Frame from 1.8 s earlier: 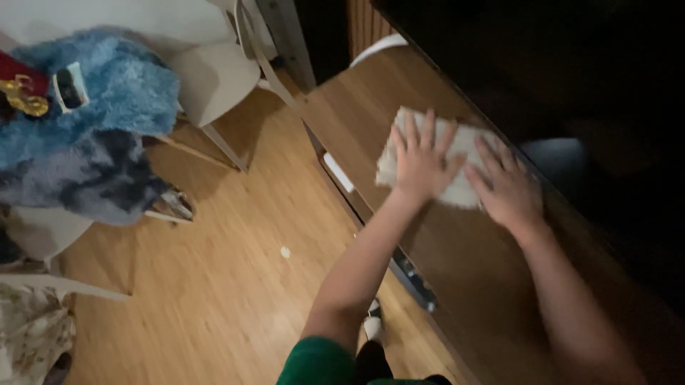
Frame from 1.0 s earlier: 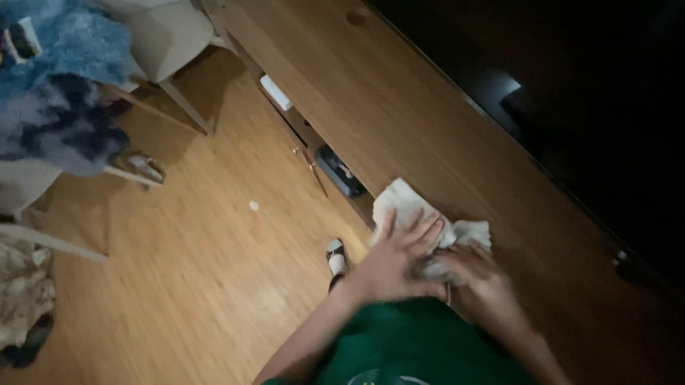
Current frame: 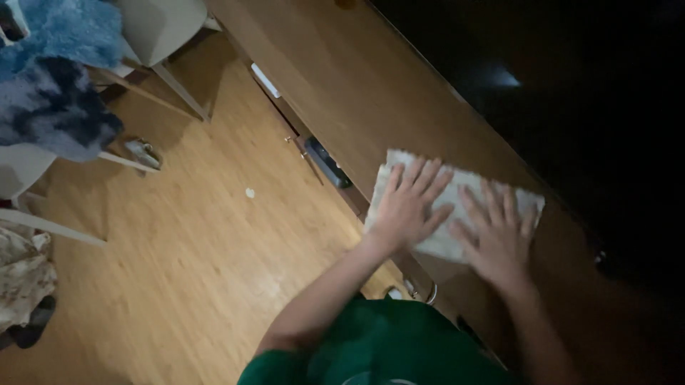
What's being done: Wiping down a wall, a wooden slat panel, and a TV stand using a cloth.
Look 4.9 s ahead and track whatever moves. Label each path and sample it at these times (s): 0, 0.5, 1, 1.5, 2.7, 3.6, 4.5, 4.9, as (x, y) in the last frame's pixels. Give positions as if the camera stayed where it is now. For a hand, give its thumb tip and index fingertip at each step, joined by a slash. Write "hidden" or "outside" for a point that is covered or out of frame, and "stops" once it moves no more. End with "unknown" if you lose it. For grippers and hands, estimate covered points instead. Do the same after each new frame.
white cleaning cloth: (452, 207) (459, 216) (482, 243) (564, 279) (330, 11) outside (381, 121) (394, 181)
left hand: (449, 209)/(448, 169) (464, 229)/(466, 183) (487, 256)/(498, 210) (565, 296)/(584, 252) (329, 6)/outside outside (367, 122)/(368, 90) (388, 225)/(394, 196)
right hand: (452, 224)/(467, 187) (454, 244)/(477, 205) (481, 272)/(506, 237) (588, 307)/(611, 295) (335, 29)/outside (301, 9)/outside (404, 164)/(411, 133) (438, 223)/(435, 223)

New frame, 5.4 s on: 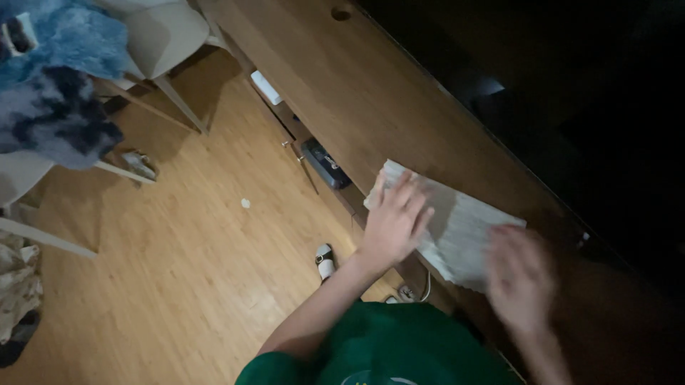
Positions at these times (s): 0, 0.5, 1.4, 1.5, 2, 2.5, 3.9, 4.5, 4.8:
white cleaning cloth: (447, 225) (464, 171) (518, 256) (502, 247) (475, 293) (599, 323) (392, 107) (335, 33) (319, 28)
left hand: (427, 210)/(427, 184) (462, 171)/(466, 138) (439, 209)/(431, 210) (431, 247)/(426, 230) (462, 277)/(471, 234) (589, 315)/(606, 276) (381, 93)/(379, 65) (325, 20)/outside (305, 16)/outside
right hand: (493, 251)/(493, 235) (469, 191)/(480, 163) (583, 331)/(597, 326) (549, 339)/(576, 328) (455, 286)/(474, 252) (609, 306)/(632, 313) (379, 120)/(386, 85) (325, 40)/(325, 7) (309, 38)/(308, 4)

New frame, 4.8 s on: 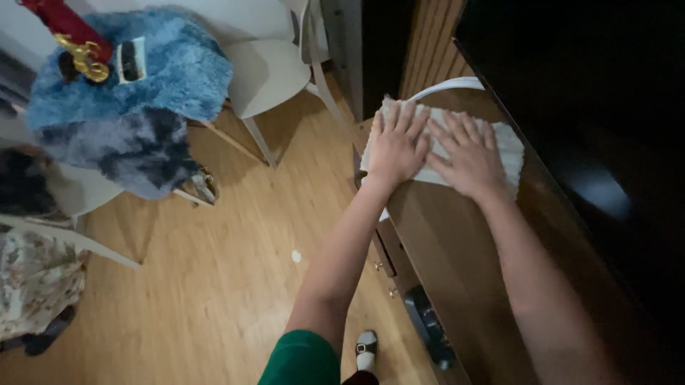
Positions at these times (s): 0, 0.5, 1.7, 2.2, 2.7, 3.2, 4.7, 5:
white cleaning cloth: (441, 148) (487, 267) outside outside outside outside outside (543, 317)
left hand: (428, 134)/(426, 104) (461, 251)/(457, 214) outside outside/(573, 349) outside outside outside/(616, 354) (545, 321)/(540, 268)
right hand: (427, 157)/(433, 119) (459, 281)/(469, 237) outside outside/(601, 376) outside outside outside (537, 349)/(559, 307)

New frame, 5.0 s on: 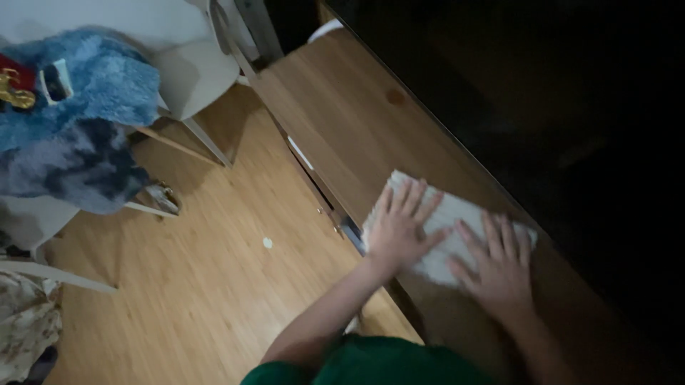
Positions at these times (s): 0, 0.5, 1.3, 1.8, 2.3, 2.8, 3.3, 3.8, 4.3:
white cleaning cloth: (449, 233) (371, 104) (362, 159) (411, 250) (486, 328) (461, 299) (457, 207) (497, 266) (503, 333)
left hand: (449, 235)/(442, 191) (377, 101)/(363, 72) (353, 154)/(341, 125) (408, 311)/(408, 263) (407, 278)/(413, 254) (462, 295)/(461, 258) (474, 203)/(473, 173) (513, 273)/(515, 232) (512, 334)/(513, 289)
right hand: (450, 262)/(462, 222) (380, 117)/(389, 84) (360, 189)/(371, 145) (409, 322)/(406, 286) (539, 318)/(528, 289) (456, 316)/(463, 280) (467, 221)/(484, 189) (504, 288)/(519, 250) (500, 360)/(517, 318)

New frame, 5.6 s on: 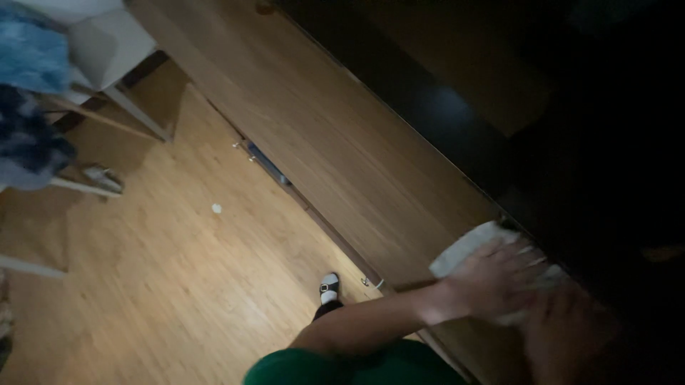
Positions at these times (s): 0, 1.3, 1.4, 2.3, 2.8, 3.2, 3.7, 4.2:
white cleaning cloth: (514, 276) (312, 106) (301, 102) (244, 5) (278, 88) (336, 159) (358, 176) (377, 202)
left hand: (522, 310)/(544, 281) (314, 98)/(312, 66) (302, 98)/(301, 66) outside (272, 84)/(261, 57) (329, 154)/(322, 122) (298, 146)/(286, 137) (350, 195)/(347, 168)
right hand: (542, 293)/(567, 283) (314, 128)/(321, 83) (296, 124)/(305, 80) (243, 13)/outside (278, 114)/(277, 72) (339, 180)/(343, 139) (402, 184)/(406, 173) (401, 234)/(410, 199)

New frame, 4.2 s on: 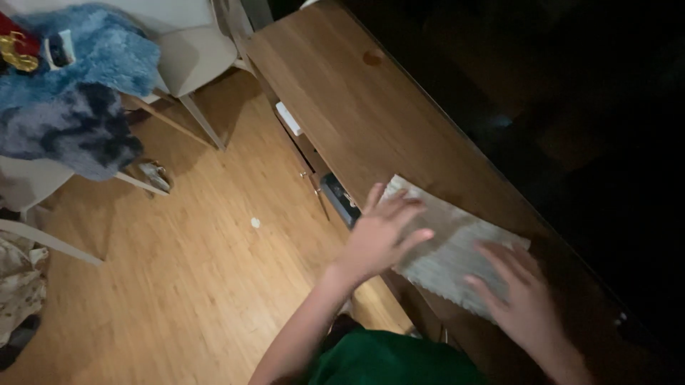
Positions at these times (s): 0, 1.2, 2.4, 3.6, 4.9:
white cleaning cloth: (449, 246) (463, 207) (480, 306) (331, 67) (418, 135)
left hand: (432, 236)/(426, 209) (480, 212)/(483, 179) (483, 311)/(495, 276) (328, 60)/(318, 35) (422, 135)/(423, 106)
right hand: (468, 281)/(479, 247) (470, 227)/(488, 195) (466, 340)/(499, 301) (331, 82)/(335, 47) (420, 155)/(440, 125)

